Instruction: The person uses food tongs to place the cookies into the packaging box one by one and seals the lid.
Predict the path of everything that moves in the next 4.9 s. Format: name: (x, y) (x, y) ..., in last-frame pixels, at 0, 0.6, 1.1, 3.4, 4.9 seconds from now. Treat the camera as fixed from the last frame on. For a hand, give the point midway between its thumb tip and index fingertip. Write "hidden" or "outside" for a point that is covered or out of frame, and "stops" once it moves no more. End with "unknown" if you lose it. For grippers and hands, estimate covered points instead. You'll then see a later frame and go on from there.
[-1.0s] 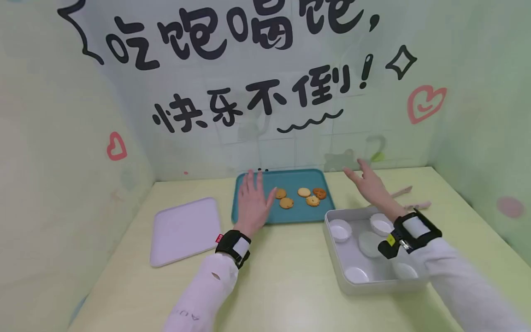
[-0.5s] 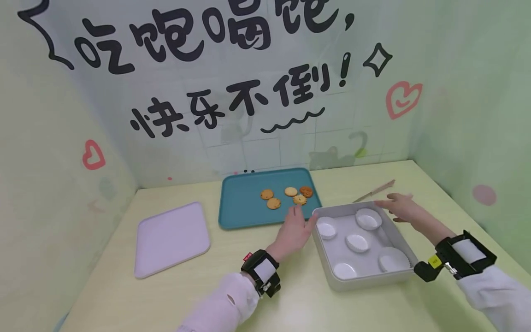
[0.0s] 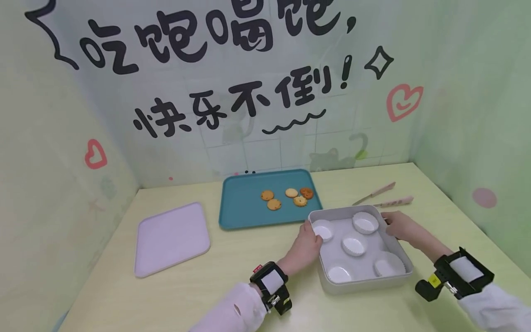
square white packaging box: (358, 248) (320, 255) (301, 253) stops
pink food tongs: (382, 197) (382, 197) (382, 197) hidden (325, 184)
left hand: (306, 225) (273, 231) (254, 231) (253, 239) (252, 241)
right hand: (374, 225) (341, 233) (320, 231) unknown

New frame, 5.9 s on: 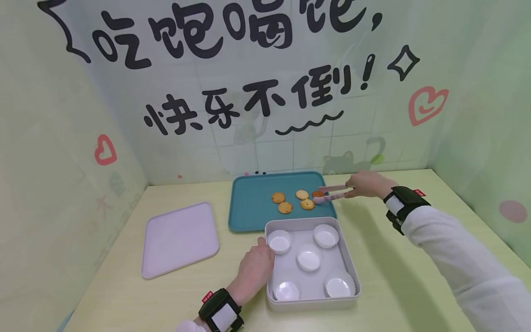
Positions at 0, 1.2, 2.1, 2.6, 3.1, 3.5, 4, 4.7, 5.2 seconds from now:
pink food tongs: (338, 192) (327, 198) (325, 200) (326, 193) (306, 227) (301, 231) (310, 219) (305, 201) (301, 202)
yellow swirl cookie: (307, 205) (305, 206) (306, 206) (305, 195) (283, 231) (279, 240) (281, 244) stops
brown pretzel-shaped cookie: (318, 195) (288, 182) stops
right hand: (341, 195) (330, 200) (329, 202) (332, 197) (320, 225) (312, 233) (318, 221) (307, 204) (303, 205)

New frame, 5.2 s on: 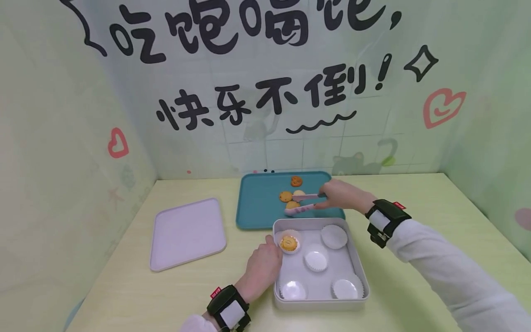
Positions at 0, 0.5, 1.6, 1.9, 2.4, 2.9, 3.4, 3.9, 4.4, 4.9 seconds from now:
pink food tongs: (310, 202) (311, 202) (332, 198) (353, 219) (357, 232) (357, 230) (329, 200) (320, 193) stops
golden chocolate chip cookie: (292, 206) (293, 205) (310, 199) (329, 219) (335, 233) (335, 241) stops
right hand: (312, 204) (318, 206) (342, 204) (364, 224) (364, 235) (363, 232) (337, 206) (326, 197) (323, 198) (320, 198)

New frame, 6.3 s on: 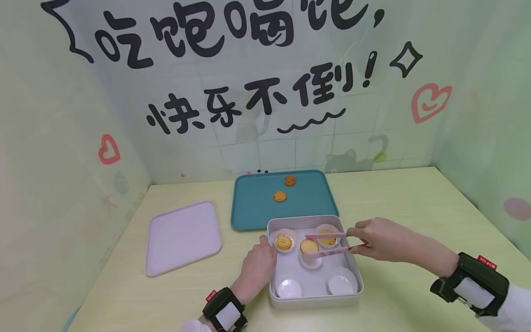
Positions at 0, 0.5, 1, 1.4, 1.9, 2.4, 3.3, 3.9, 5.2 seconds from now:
pink food tongs: (334, 243) (334, 249) (318, 209) (300, 196) (296, 191) (295, 192) (300, 192) (314, 239) (314, 184)
pale round cookie: (309, 247) (311, 259) stops
golden chocolate chip cookie: (280, 196) (280, 196) (280, 196) (280, 196) (280, 196) (278, 196) (281, 195) (291, 244) (290, 288)
right hand: (344, 244) (344, 248) (329, 216) (310, 202) (302, 195) (299, 193) (308, 197) (327, 236) (322, 189)

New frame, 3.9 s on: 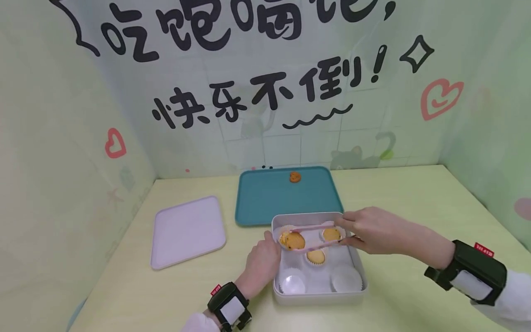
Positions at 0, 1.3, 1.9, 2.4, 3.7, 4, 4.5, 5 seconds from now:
pink food tongs: (319, 236) (319, 181) (312, 176) (310, 174) (312, 174) (325, 177) (361, 224) (380, 265)
golden chocolate chip cookie: (295, 241) (294, 285) stops
brown pretzel-shaped cookie: (295, 177) (295, 177) (295, 177) (294, 176) (296, 175) (305, 177) (330, 224) (346, 270)
right hand: (333, 234) (328, 187) (319, 181) (315, 180) (319, 181) (334, 185) (369, 228) (387, 264)

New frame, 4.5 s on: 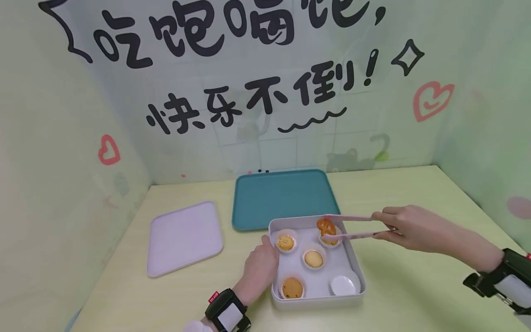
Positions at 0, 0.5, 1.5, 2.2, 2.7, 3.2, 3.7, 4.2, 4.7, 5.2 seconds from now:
pink food tongs: (356, 227) (377, 267) (375, 206) (375, 187) (365, 189) (364, 190) (369, 201) stops
brown pretzel-shaped cookie: (326, 227) (343, 273) (344, 285) stops
left hand: (269, 245) (270, 245) (270, 245) (270, 246) (270, 246) (270, 245) (270, 245) (270, 245) (252, 238) (170, 251)
right hand: (365, 230) (384, 266) (379, 217) (367, 192) (360, 188) (358, 190) (353, 209) (340, 240) stops

